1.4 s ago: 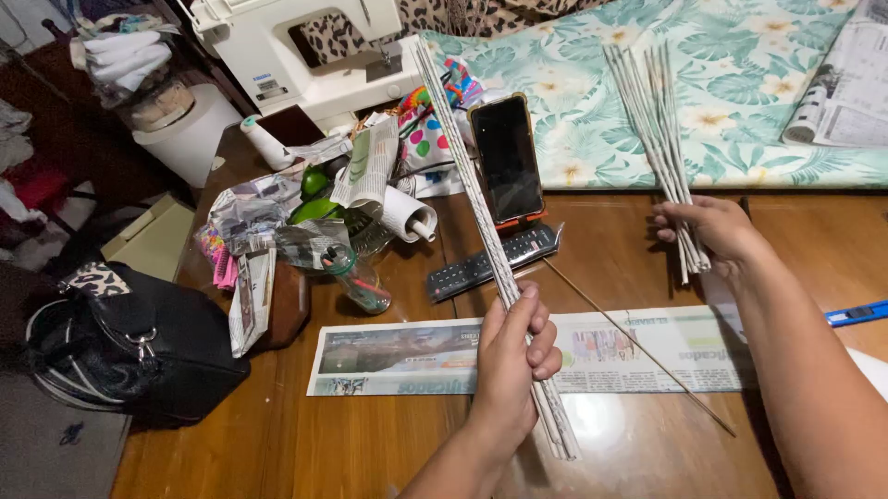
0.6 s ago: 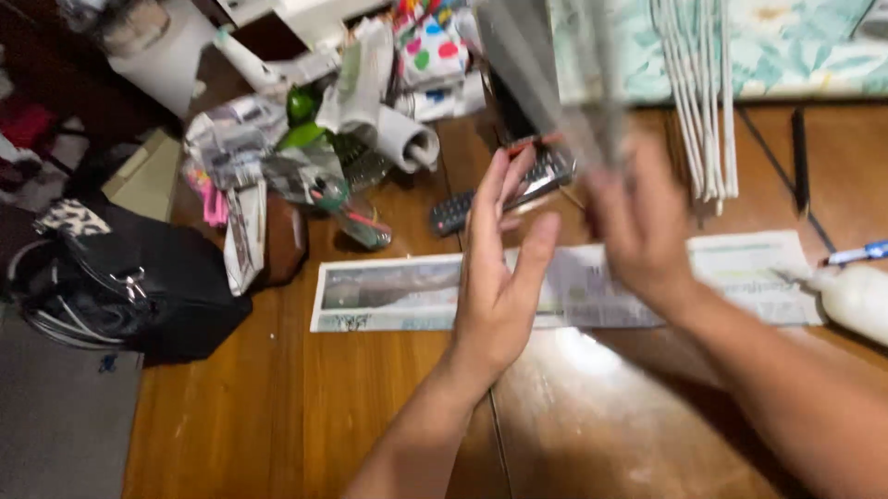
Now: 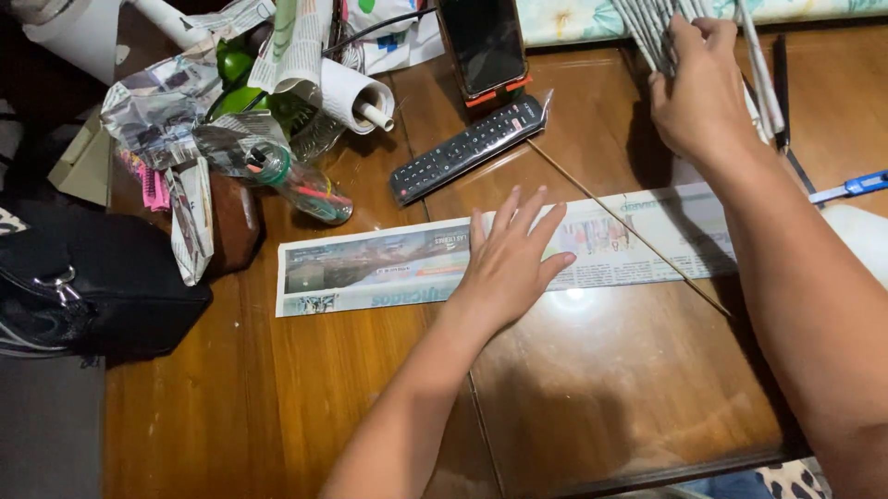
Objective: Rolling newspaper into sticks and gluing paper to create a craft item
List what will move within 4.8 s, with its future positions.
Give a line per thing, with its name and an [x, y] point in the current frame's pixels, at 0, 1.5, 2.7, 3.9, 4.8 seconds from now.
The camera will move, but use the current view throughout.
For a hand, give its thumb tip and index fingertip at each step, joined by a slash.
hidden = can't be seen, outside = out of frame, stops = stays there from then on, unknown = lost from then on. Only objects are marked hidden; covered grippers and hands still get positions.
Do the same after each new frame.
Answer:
bundle of rolled newspaper sticks: [669, 49] [693, 108] hidden hidden hidden
thin wooden skewer: [631, 231] [541, 324] [563, 387] [604, 335] [571, 451]
newspaper strip with classified ads: [513, 254] [440, 399] [434, 407] [398, 421] [405, 424]
left hand: [567, 257]/[560, 211] [454, 434]/[428, 374] [578, 432]/[589, 419] [547, 429]/[553, 406] [529, 418]/[547, 393]
right hand: [660, 78]/[669, 30] [611, 348]/[628, 334] [659, 382]/[636, 365] [692, 352]/[677, 333] [635, 407]/[632, 377]

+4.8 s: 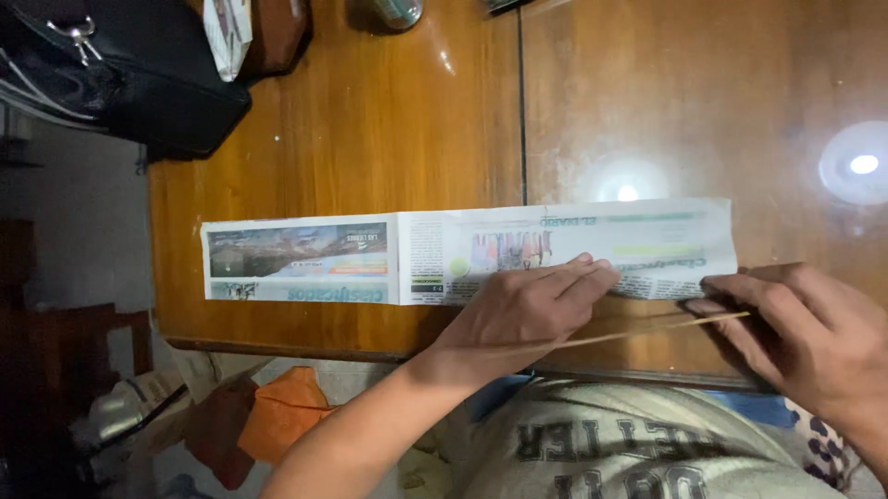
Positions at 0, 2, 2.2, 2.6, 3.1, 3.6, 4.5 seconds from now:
thin wooden skewer: [610, 337] hidden hidden [618, 324] [631, 350] [540, 221] [572, 272]
newspaper strip with classified ads: [465, 255] [487, 210] [464, 193] [453, 203] [420, 181] [478, 325] [476, 304]
newspaper strip with Hiper Expo ad: hidden [482, 262] [482, 262] [482, 262] [482, 262] [517, 183] [534, 108]
left hand: [579, 296]/[612, 273] [418, 228]/[438, 206] [405, 230]/[419, 203] [414, 219]/[415, 210] [348, 203]/[363, 207] [384, 310]/[365, 296] [357, 292]/[337, 289]

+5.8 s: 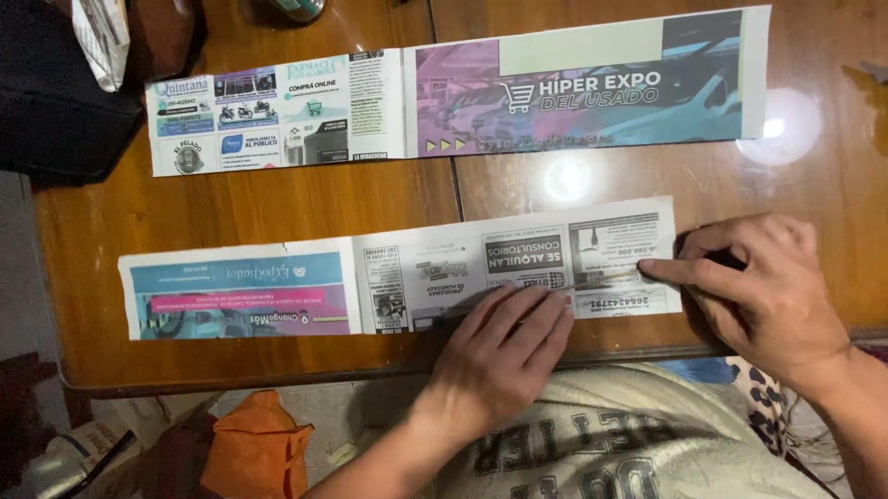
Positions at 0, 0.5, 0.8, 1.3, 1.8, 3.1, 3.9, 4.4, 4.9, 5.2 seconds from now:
thin wooden skewer: [604, 276] [616, 276] [618, 284] [617, 279] [644, 276] [638, 286] [631, 288] [611, 297] stops
newspaper strip with classified ads: [405, 277] [406, 282] [405, 279] [411, 278] [435, 270] [418, 271] [410, 271] stops
left hand: [547, 329]/[569, 312] [584, 301]/[587, 293] [588, 295]/[595, 293] [588, 292]/[592, 285] [586, 309]/[582, 305] [564, 313]/[579, 281] [585, 299]/[591, 295] [577, 306]/[591, 295] [576, 300]/[587, 295] [583, 310]/[589, 299]
right hand: [690, 281]/[657, 266] [677, 284]/[649, 265] [661, 321]/[657, 271] [669, 307]/[661, 268] [692, 277]/[677, 259] [665, 284]/[674, 283] [663, 279]/[680, 276] [623, 303]/[636, 287] [620, 294]/[637, 285] [619, 284]/[647, 287]

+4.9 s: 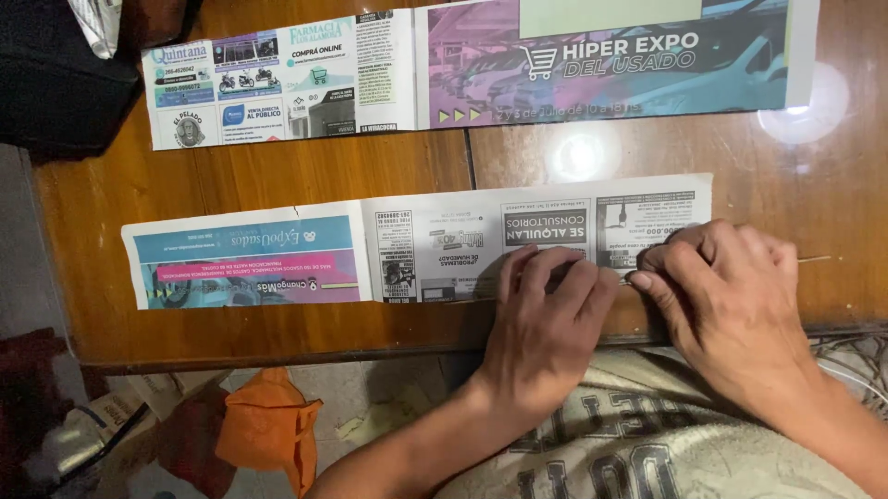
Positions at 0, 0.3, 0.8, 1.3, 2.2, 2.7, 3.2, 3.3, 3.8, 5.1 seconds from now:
thin wooden skewer: [627, 280] [627, 277] [631, 272] [644, 268] [659, 259] [663, 252] [658, 247] [652, 246] [660, 234] [664, 255]
left hand: [593, 284]/[605, 279] [600, 295]/[607, 283] [600, 299]/[610, 277] [612, 295]/[607, 275] [571, 273]/[556, 212] [557, 259]/[545, 203] [558, 256]/[534, 199] [554, 256]/[532, 198] [530, 249]/[503, 191] [560, 270]/[574, 220]
right hand: [639, 278]/[657, 268] [638, 267]/[667, 271] [637, 256]/[666, 260] [621, 302]/[631, 274] [608, 304]/[618, 258] [603, 307]/[611, 251] [598, 304]/[603, 254] [592, 308]/[603, 250] [579, 320]/[599, 245] [592, 325]/[617, 263]

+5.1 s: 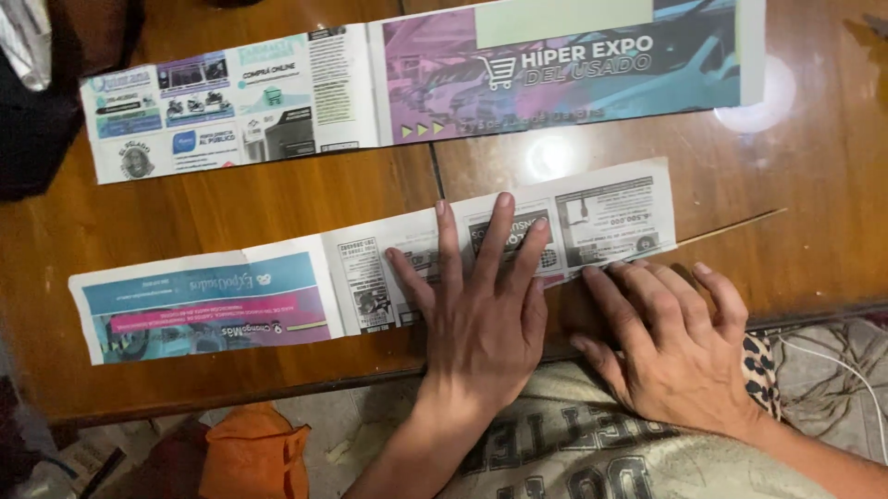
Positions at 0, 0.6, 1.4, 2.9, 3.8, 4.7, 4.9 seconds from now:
thin wooden skewer: [638, 258] [632, 264] [637, 262] [639, 259] [645, 247] [625, 245] [628, 238]
left hand: [538, 281]/[547, 229] [546, 289]/[548, 223] [581, 289]/[577, 259] [586, 297]/[592, 274] [571, 312]/[530, 242] [533, 285]/[485, 226] [518, 278]/[472, 222]
right hand: [574, 334]/[593, 270] [640, 293]/[667, 247] [670, 303]/[681, 250] [653, 244]/[683, 251] [574, 318]/[588, 259] [566, 316]/[572, 260] [562, 308]/[570, 253]

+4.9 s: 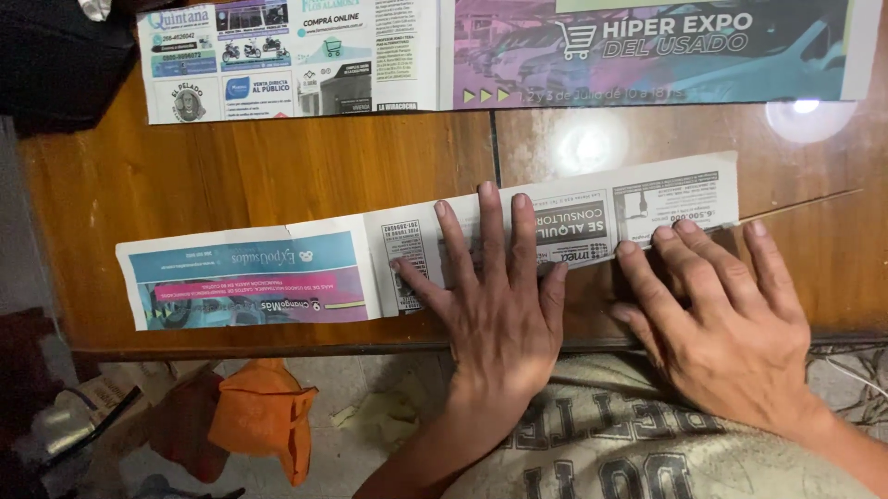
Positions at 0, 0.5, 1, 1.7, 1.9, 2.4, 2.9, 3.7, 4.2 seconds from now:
newspaper strip with classified ads: [426, 258] [428, 254] [429, 252] [428, 242] [427, 243] [419, 242] [424, 241] [420, 238] [280, 187]
left hand: [564, 264]/[524, 201] [552, 252]/[481, 189] [529, 257]/[460, 182] [506, 243]/[435, 182] [501, 241]/[434, 179] [485, 241]/[432, 180] [488, 239]/[433, 179] [506, 253]/[485, 244] [368, 236]/[345, 217]
right hand: [610, 299]/[626, 242] [606, 300]/[624, 235] [603, 293]/[623, 234] [597, 292]/[617, 217] [593, 293]/[609, 221] [589, 287]/[604, 217] [569, 284]/[597, 209] [579, 223]/[586, 207] [509, 215]/[497, 197]

